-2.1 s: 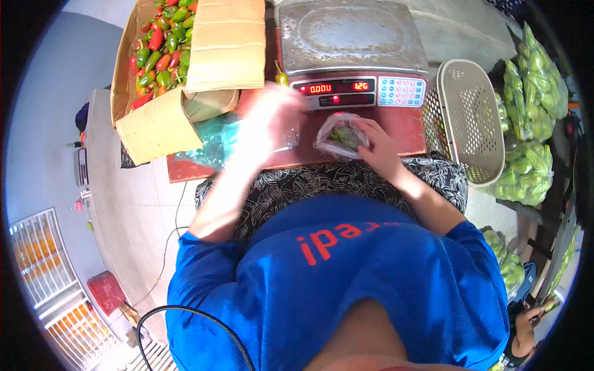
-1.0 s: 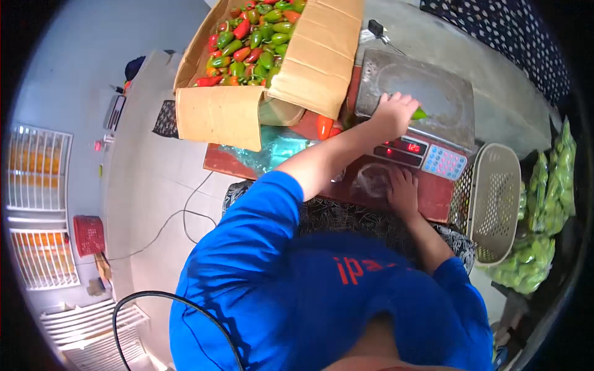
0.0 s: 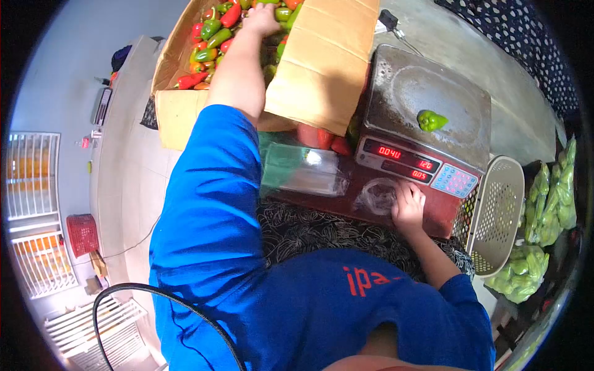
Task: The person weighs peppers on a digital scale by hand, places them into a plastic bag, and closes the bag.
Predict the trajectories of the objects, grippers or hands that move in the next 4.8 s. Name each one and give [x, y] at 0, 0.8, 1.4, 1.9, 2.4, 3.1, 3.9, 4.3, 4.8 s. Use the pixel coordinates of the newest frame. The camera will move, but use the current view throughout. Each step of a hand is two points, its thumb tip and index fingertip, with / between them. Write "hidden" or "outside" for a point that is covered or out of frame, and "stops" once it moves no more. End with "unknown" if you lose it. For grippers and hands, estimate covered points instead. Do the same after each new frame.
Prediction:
olive green pepper with long stem: hidden [286, 2] outside outside outside [380, 31] [411, 90] stops
left hand: [283, 25]/[273, 6] [304, 12]/[285, 5] outside outside outside [398, 28]/[385, 8] [280, 64]/[263, 45] [260, 132]/[238, 109] [244, 135]/[233, 98]

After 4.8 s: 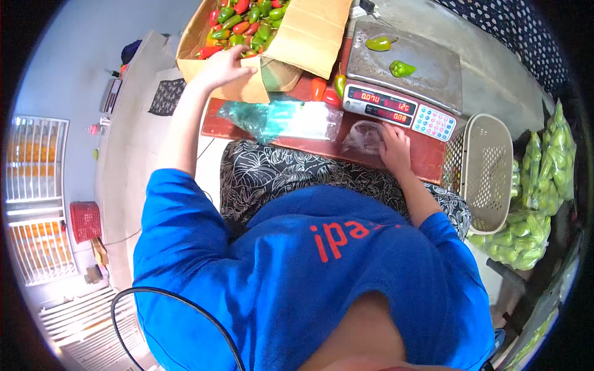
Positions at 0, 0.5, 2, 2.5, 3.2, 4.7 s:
clear plastic bag: [363, 138] [364, 138] [361, 144] [380, 164] stops
olive green pepper with long stem: [379, 44] [379, 44] [379, 44] [379, 44] [379, 44] [394, 47]
smooth green pepper: hidden hidden hidden hidden outside [417, 61]
left hand: [253, 70]/[246, 49] [248, 83]/[237, 59] [229, 64]/[225, 54] [268, 47]/[258, 40] outside [395, 47]/[397, 35]
right hand: [384, 145]/[383, 129] [380, 145]/[383, 131] [379, 152]/[382, 134] [402, 178]/[400, 153] [399, 186]/[393, 166] [395, 181]/[390, 160]

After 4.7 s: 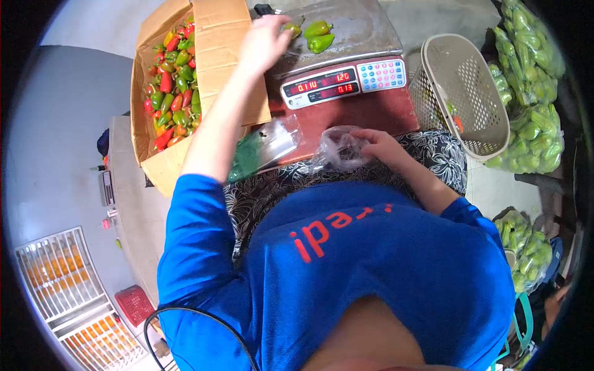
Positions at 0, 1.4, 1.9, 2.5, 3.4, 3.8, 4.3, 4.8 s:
smooth green pepper: [317, 30] [359, 48] [346, 68] hidden hidden hidden hidden hidden
left hand: [288, 31]/[285, 19] [363, 72]/[362, 29] [353, 90]/[345, 48] [268, 115]/[260, 109] [277, 84]/[267, 70] [269, 94]/[262, 81] [276, 98]/[269, 87] [282, 115]/[268, 101]

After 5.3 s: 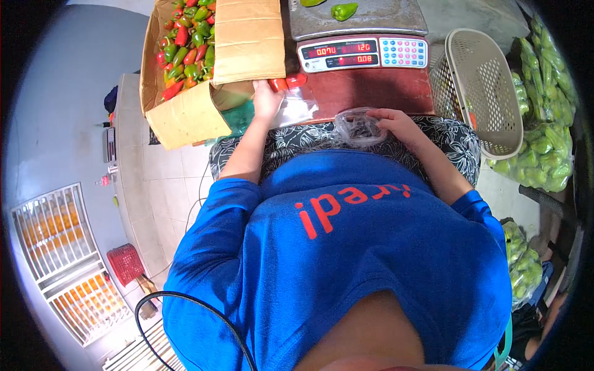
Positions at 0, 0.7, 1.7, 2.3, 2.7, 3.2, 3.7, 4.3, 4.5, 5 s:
blemished orange-red pepper: [278, 84] [279, 83] [319, 88] [326, 99] [343, 108] [337, 113] [333, 109] [325, 111] stops
left hand: [284, 89]/[268, 72] [286, 88]/[276, 81] [301, 80]/[336, 56] [305, 93]/[341, 64] [330, 116]/[350, 67] [327, 117]/[346, 73] [325, 114]/[336, 71] [309, 92]/[324, 68] [302, 82]/[323, 70] [286, 69]/[325, 72]

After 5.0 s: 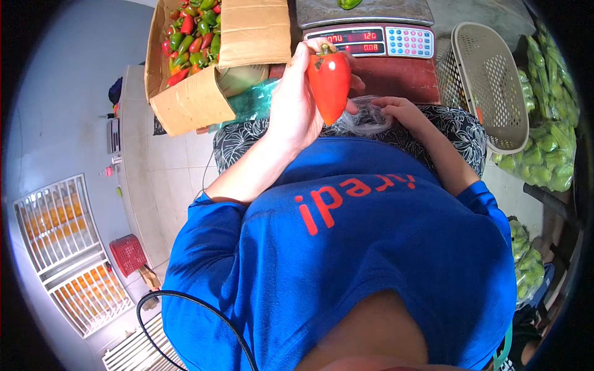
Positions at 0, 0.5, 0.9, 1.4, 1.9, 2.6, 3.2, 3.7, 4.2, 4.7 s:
blemished orange-red pepper: [329, 84] [327, 103] [286, 69] hidden hidden [275, 69] stops
green-orange pepper: hidden hidden hidden [302, 53] [302, 53] [309, 67] [317, 51] [279, 68] hidden hidden
left hand: [292, 45]/[331, 50] [324, 76]/[334, 81] [280, 62]/[276, 61] [304, 85]/[305, 74] [305, 57]/[296, 41] [295, 60]/[318, 70] [301, 44]/[328, 56] [285, 71]/[279, 68] [297, 50]/[294, 39] [299, 48]/[299, 39]

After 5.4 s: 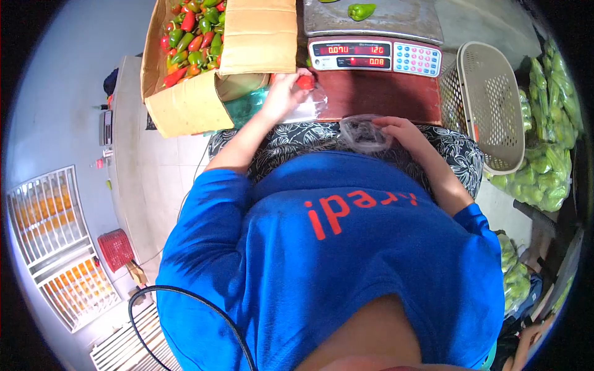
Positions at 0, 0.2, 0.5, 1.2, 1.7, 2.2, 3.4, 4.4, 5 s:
glossy red pepper: [305, 83] [324, 92] [332, 92] [329, 110] [328, 102] [346, 109] [342, 109] [298, 121] [309, 111]
left hand: [304, 92]/[305, 75] [325, 103]/[320, 85] [332, 103]/[316, 82] [292, 84]/[339, 70] [300, 78]/[329, 66] [359, 123]/[336, 56] [345, 118]/[335, 68] [285, 76]/[314, 72] [301, 75]/[320, 79]

